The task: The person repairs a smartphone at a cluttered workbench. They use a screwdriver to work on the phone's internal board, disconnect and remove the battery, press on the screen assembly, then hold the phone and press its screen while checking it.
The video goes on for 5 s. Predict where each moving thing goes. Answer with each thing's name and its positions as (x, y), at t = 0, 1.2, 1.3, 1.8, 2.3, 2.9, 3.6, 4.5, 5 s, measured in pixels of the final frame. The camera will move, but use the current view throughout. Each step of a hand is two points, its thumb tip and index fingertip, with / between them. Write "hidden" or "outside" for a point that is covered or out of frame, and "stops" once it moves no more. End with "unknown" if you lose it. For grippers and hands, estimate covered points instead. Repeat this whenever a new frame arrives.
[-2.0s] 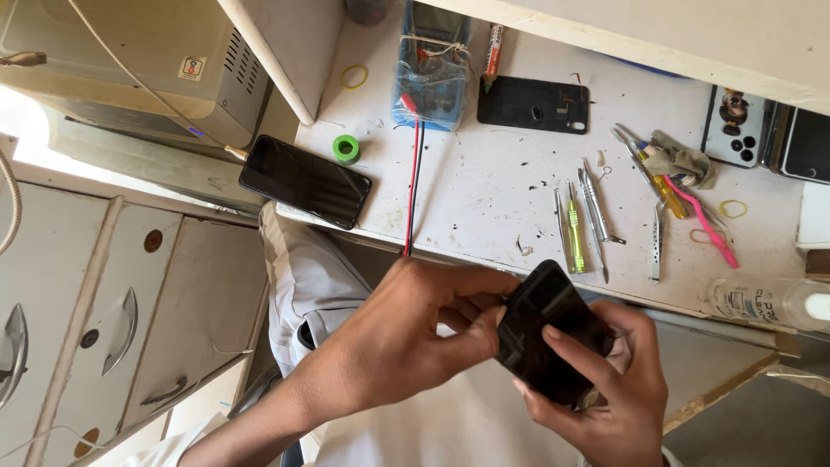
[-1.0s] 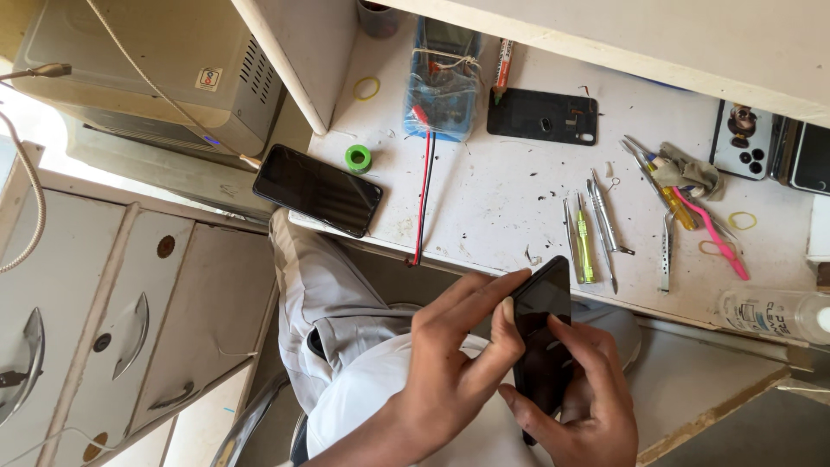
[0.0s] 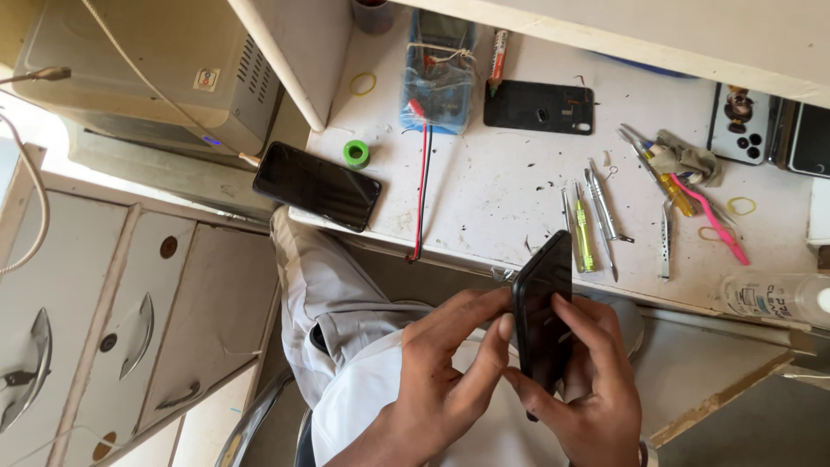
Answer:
smartphone with exposed battery: (542, 322) (535, 303) (539, 297) (617, 225) (583, 221) (520, 248) (480, 311) (528, 305) (537, 315)
left hand: (505, 325)/(513, 293) (515, 256)/(525, 262) (521, 245)/(532, 255) (424, 233)/(445, 233) (474, 225)/(491, 222) (489, 236)/(505, 231) (464, 222)/(493, 269) (505, 304)/(535, 266) (514, 314)/(537, 288)
right hand: (510, 374)/(558, 301) (532, 326)/(542, 258) (540, 322)/(543, 253) (580, 272)/(638, 214) (572, 252)/(603, 189) (504, 282)/(559, 217) (479, 322)/(508, 244) (505, 370)/(553, 279) (501, 361)/(559, 286)

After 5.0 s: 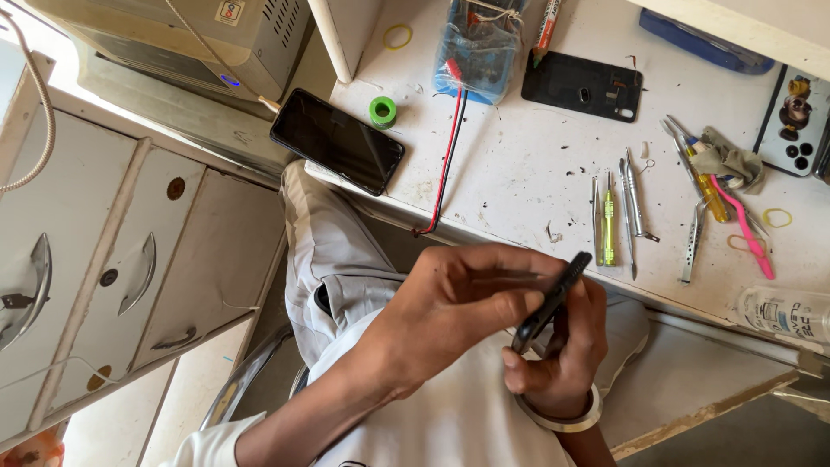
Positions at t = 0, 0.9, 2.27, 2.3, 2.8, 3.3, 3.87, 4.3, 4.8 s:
smartphone with exposed battery: (551, 304) (543, 307) (536, 306) (536, 306) (536, 307) (550, 304) (554, 303) (561, 281) (562, 276)
left hand: (531, 300)/(557, 276) (525, 302)/(556, 272) (480, 278)/(492, 246) (479, 277)/(493, 246) (474, 278)/(493, 241) (492, 287)/(508, 237) (495, 283)/(497, 232) (504, 257)/(508, 215) (501, 237)/(498, 220)
right hand: (505, 345)/(576, 277) (502, 352)/(567, 280) (496, 332)/(541, 257) (496, 333)/(540, 257) (496, 335)/(548, 258) (505, 329)/(569, 256) (510, 329)/(567, 259) (513, 310)/(580, 241) (514, 297)/(580, 235)

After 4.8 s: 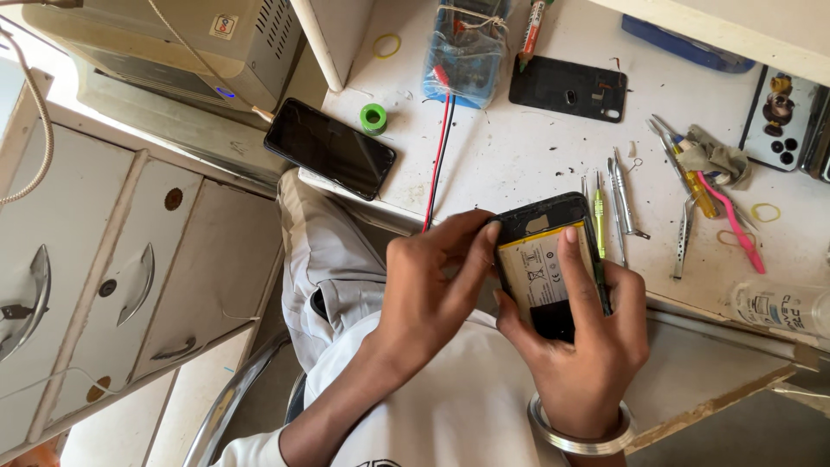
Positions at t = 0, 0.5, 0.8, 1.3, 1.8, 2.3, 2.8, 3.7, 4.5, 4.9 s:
smartphone with exposed battery: (554, 275) (551, 267) (552, 264) (535, 253) (523, 249) (532, 273) (533, 281) (546, 274) (539, 282) (527, 283)
left hand: (493, 238)/(490, 222) (504, 238)/(492, 218) (499, 233)/(491, 202) (483, 253)/(475, 231) (474, 226)/(457, 226) (468, 225)/(464, 231) (472, 234)/(481, 240) (490, 269)/(476, 264) (428, 185)/(439, 198) (392, 135)/(406, 166)
right hand: (508, 298)/(568, 233) (504, 295)/(566, 230) (505, 287)/(571, 227) (494, 276)/(546, 221) (489, 270)/(537, 213) (491, 291)/(557, 221) (494, 291)/(562, 226) (502, 276)/(583, 219) (490, 295)/(571, 231) (482, 300)/(557, 234)

